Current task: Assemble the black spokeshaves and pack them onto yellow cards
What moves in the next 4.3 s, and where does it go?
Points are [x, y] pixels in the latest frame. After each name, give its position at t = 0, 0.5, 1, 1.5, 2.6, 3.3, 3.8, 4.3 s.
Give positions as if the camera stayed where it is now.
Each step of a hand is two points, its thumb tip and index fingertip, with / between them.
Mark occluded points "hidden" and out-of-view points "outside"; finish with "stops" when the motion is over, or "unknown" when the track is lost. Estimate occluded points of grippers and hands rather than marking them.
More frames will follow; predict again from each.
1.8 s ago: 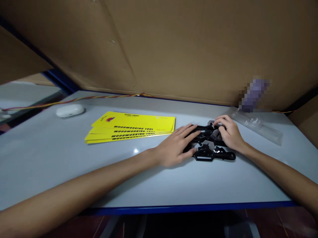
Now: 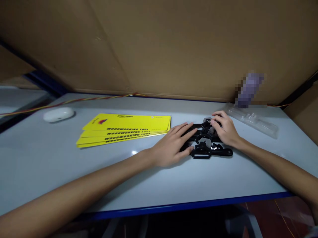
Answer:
right hand: [211, 120]/[210, 125] [209, 123]/[205, 124] [211, 122]/[209, 125] [212, 121]/[210, 122] [213, 125]/[210, 127] [209, 127]/[206, 126] [212, 123]/[214, 123] [212, 124]/[210, 122]

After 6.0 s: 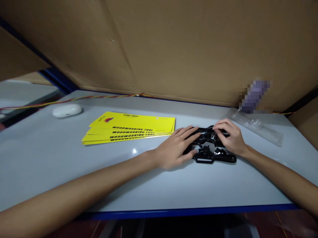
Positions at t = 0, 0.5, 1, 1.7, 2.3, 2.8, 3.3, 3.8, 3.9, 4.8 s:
black spokeshave: [205, 156] [205, 156] [205, 156] [205, 156] [205, 156] [206, 157] [206, 166] stops
right hand: [216, 128]/[212, 131] [218, 127]/[211, 125] [216, 130]/[211, 126] [219, 128]/[213, 126] [224, 135]/[221, 139] [214, 152]/[214, 154] [223, 160]/[227, 161] [227, 159]/[228, 165] [227, 157]/[228, 162] [224, 146]/[219, 152]

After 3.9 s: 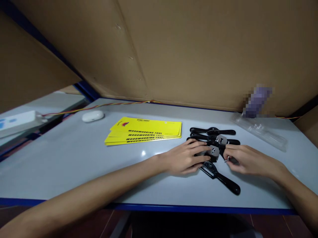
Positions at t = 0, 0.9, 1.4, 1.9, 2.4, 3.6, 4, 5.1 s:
slotted steel blade: [214, 151] [212, 151] [212, 152] [213, 151] [213, 152] [209, 164] [211, 165] [208, 162]
left hand: [199, 164]/[210, 159] [201, 163]/[209, 159] [198, 160]/[204, 157] [202, 165]/[206, 159] [202, 164]/[209, 160] [201, 158]/[209, 155] [204, 161]/[209, 163] [204, 166]/[206, 157]
right hand: [229, 160]/[230, 164] [226, 150]/[221, 155] [217, 154]/[215, 150] [217, 150]/[222, 156] [218, 153]/[220, 158] [213, 162]/[223, 172] [216, 160]/[226, 169] [222, 155]/[216, 156]

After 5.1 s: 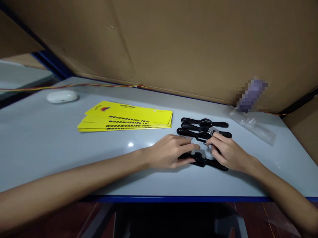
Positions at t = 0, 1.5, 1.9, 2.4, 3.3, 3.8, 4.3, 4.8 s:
black spokeshave: [199, 160] [199, 155] [199, 154] stops
slotted steel blade: [199, 153] [196, 147] stops
black cap iron: [198, 157] [198, 151] [197, 150] [197, 150] [196, 151] [196, 151] [197, 150] hidden
left hand: [194, 158]/[197, 149] [194, 151]/[195, 146] [194, 151]/[195, 146] [193, 152]/[196, 146] [195, 150]/[195, 146] [190, 149]/[195, 147] [191, 148]/[199, 143] [192, 152]/[198, 146]
right hand: [214, 147]/[208, 148] [203, 151]/[203, 153] [201, 153]/[201, 154] [204, 150]/[201, 152] [200, 155]/[196, 153] [199, 153]/[203, 155] [195, 161]/[197, 159] [200, 155]/[196, 152]

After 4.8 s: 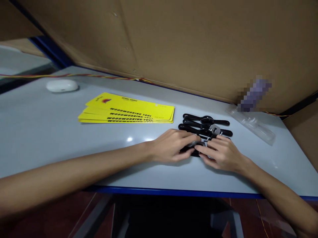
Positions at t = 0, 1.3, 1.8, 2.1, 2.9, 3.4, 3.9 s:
left hand: [192, 148]/[198, 142] [196, 155]/[192, 148] [194, 154]/[193, 147] [195, 154]/[196, 145] [195, 154]/[199, 143] [196, 156]/[198, 144] [196, 154]/[203, 142]
right hand: [201, 152]/[196, 149] [209, 154]/[202, 152] [206, 158]/[194, 153] [208, 155]/[196, 150] [204, 160]/[197, 159] [198, 150]/[201, 148] [199, 146]/[203, 153]

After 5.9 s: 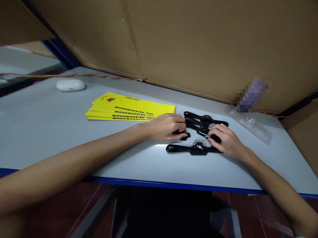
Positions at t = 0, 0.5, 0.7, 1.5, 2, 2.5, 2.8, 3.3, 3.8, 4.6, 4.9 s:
black spokeshave: [203, 132] [205, 133] [205, 132] [205, 133] [205, 133] [205, 134] [202, 134] [197, 137] stops
black cap iron: [185, 137] [185, 135] [185, 135] [185, 133] [184, 133] [183, 127] [179, 127] [195, 119] [211, 129] [200, 129] [199, 131]
left hand: [187, 134]/[180, 134] [186, 135]/[183, 132] [187, 134]/[182, 132] [186, 133]/[184, 132] [185, 132]/[186, 131] [181, 127]/[183, 129] [183, 119]/[183, 120] [201, 114]/[200, 115] [212, 128]/[214, 128] [201, 126]/[198, 129] [200, 127]/[205, 121]
right hand: [211, 137]/[208, 138] [221, 132]/[219, 135] [221, 132]/[219, 137] [215, 135]/[214, 135] [215, 134]/[212, 135] [216, 136]/[207, 129] [212, 137]/[201, 130] [210, 130]/[204, 123] [222, 122]/[216, 121] [206, 127]/[206, 125] [206, 130]/[207, 129]

